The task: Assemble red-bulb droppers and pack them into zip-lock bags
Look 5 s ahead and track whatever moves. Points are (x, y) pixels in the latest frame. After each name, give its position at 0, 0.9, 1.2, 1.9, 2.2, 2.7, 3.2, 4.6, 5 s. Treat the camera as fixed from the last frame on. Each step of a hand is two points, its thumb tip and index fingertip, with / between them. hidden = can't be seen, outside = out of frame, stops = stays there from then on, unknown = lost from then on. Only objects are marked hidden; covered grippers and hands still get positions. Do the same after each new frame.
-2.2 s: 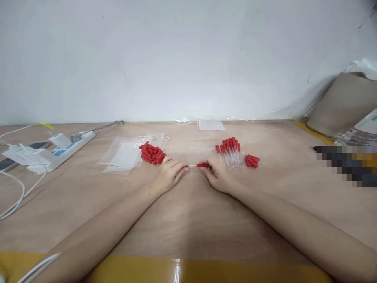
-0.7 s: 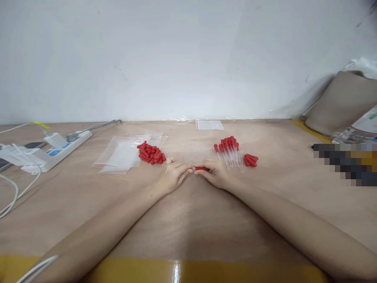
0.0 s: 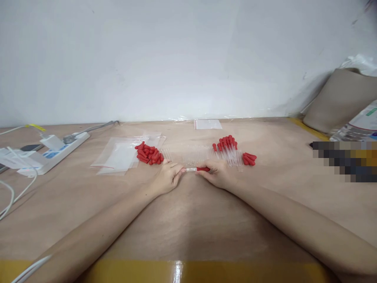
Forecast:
red rubber bulb: (203, 169) (220, 135) hidden hidden hidden hidden hidden hidden hidden
clear dropper tube: (189, 170) (220, 152) hidden hidden hidden hidden hidden hidden hidden
red rubber bulb: hidden hidden hidden hidden (254, 157) (255, 141) (202, 163) (203, 171) (203, 167)
clear dropper tube: hidden hidden hidden hidden hidden (185, 155) (187, 163) (192, 171) (192, 168)
left hand: (184, 169)/(180, 177) (174, 161)/(170, 158) (175, 162)/(168, 157) (174, 152)/(166, 149) (176, 148)/(169, 149) (182, 159)/(184, 156) (184, 164)/(184, 164) (184, 170)/(191, 170) (188, 171)/(190, 167)
right hand: (198, 172)/(197, 171) (213, 140)/(217, 143) (226, 136)/(229, 133) (244, 156)/(252, 157) (246, 157)/(253, 157) (249, 139)/(251, 141) (200, 166)/(197, 165) (199, 174)/(199, 174) (200, 170)/(201, 169)

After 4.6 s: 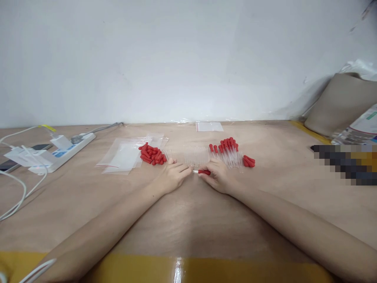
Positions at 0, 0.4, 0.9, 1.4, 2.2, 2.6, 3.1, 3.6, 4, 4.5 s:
red rubber bulb: hidden hidden hidden hidden hidden hidden hidden (253, 158) (242, 134) (201, 166)
left hand: (186, 171)/(192, 171) (190, 171)/(191, 167) (189, 174)/(190, 174) (188, 170)/(191, 169) (167, 156)/(164, 155) (164, 154)/(161, 155) (174, 154)/(169, 153) (182, 151)/(182, 151) (184, 164)/(183, 163) (187, 167)/(188, 165)
right hand: (200, 175)/(200, 174) (202, 171)/(203, 170) (202, 175)/(201, 174) (201, 167)/(199, 166) (214, 141)/(217, 138) (248, 151)/(255, 153) (242, 156)/(251, 160) (247, 156)/(252, 159) (237, 134)/(237, 133) (201, 167)/(195, 166)

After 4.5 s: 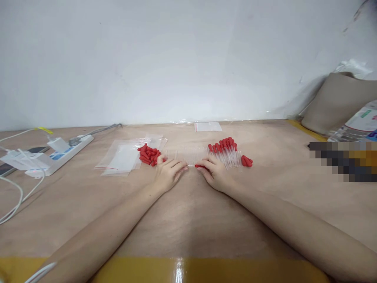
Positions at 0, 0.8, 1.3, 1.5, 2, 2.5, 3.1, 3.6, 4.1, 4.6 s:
red rubber bulb: (200, 166) (201, 166) (202, 169) (201, 172) (201, 174) (207, 168) (205, 169) (239, 131) (220, 136) hidden
clear dropper tube: (188, 166) (191, 166) (193, 169) (193, 172) (193, 174) (193, 170) (192, 169) (224, 140) (222, 152) hidden
left hand: (187, 168)/(187, 166) (188, 168)/(189, 166) (187, 170)/(191, 168) (188, 172)/(191, 171) (190, 174)/(193, 174) (187, 172)/(187, 170) (187, 169)/(187, 169) (182, 164)/(178, 155) stops
right hand: (201, 168)/(194, 166) (200, 168)/(197, 167) (200, 171)/(197, 171) (199, 175)/(197, 175) (196, 177)/(195, 175) (204, 172)/(203, 169) (202, 171)/(200, 170) (237, 125)/(238, 125) (213, 138)/(218, 140) (244, 149)/(252, 149)

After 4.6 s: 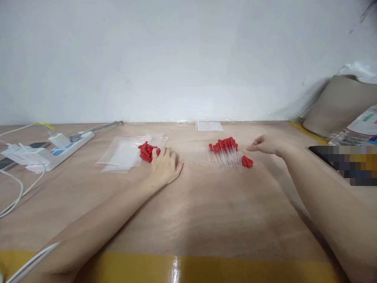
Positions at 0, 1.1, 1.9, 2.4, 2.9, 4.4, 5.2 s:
red rubber bulb: hidden (251, 146) (202, 165) (202, 168) (204, 169) (201, 171) (217, 147)
clear dropper tube: hidden (185, 159) (191, 165) (193, 168) (195, 169) (192, 171) (206, 159)
left hand: (184, 160)/(178, 155) (180, 162)/(183, 160) (180, 164)/(189, 164) (183, 167)/(193, 166) (186, 169)/(197, 167) (189, 171)/(190, 173) (179, 160)/(176, 156)
right hand: (245, 150)/(253, 150) (245, 146)/(247, 147) (200, 167)/(197, 167) (200, 170)/(196, 170) (200, 172)/(197, 172) (200, 174)/(197, 173) (217, 143)/(215, 139)

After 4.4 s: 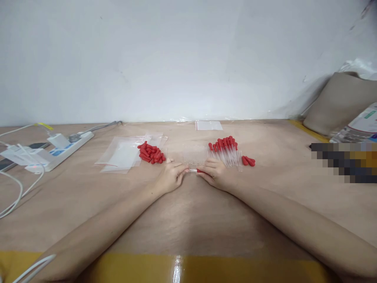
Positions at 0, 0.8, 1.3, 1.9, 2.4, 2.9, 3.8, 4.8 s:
red rubber bulb: (200, 171) (216, 146) (212, 139) hidden hidden hidden hidden hidden
clear dropper tube: (191, 171) (205, 158) (212, 154) hidden hidden hidden hidden hidden
red rubber bulb: hidden hidden hidden hidden hidden (251, 157) (252, 155) (206, 168)
left hand: (188, 170)/(189, 172) (178, 159)/(175, 155) (174, 160)/(167, 152) (172, 156)/(166, 152) (170, 155)/(166, 153) (173, 153)/(167, 151) (173, 153)/(169, 152) (183, 171)/(191, 167)
right hand: (199, 173)/(196, 172) (216, 142)/(214, 138) (211, 138)/(213, 137) (245, 153)/(253, 153) (242, 158)/(251, 161) (248, 154)/(252, 158) (249, 151)/(253, 154) (205, 170)/(201, 170)

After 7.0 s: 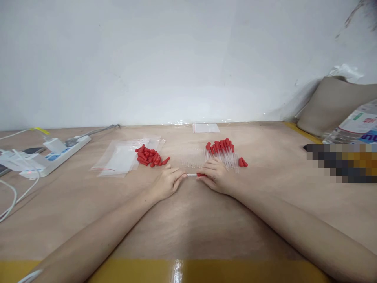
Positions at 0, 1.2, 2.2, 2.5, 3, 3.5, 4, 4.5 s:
red rubber bulb: (201, 175) (203, 174) (215, 145) (222, 139) hidden hidden hidden hidden
clear dropper tube: (190, 175) (190, 175) (207, 160) (224, 155) hidden hidden hidden hidden
red rubber bulb: hidden hidden hidden hidden hidden (247, 163) (248, 161) (219, 139)
left hand: (185, 175)/(185, 179) (188, 176)/(188, 176) (186, 172)/(188, 162) (187, 174)/(188, 169) (187, 174)/(185, 175) (184, 150)/(176, 153) (183, 149)/(177, 149) (176, 169)/(182, 166)
right hand: (198, 177)/(196, 176) (198, 179)/(196, 176) (213, 146)/(213, 145) (220, 135)/(220, 134) (240, 147)/(248, 151) (239, 161)/(245, 161) (240, 160)/(246, 161) (219, 141)/(219, 138)

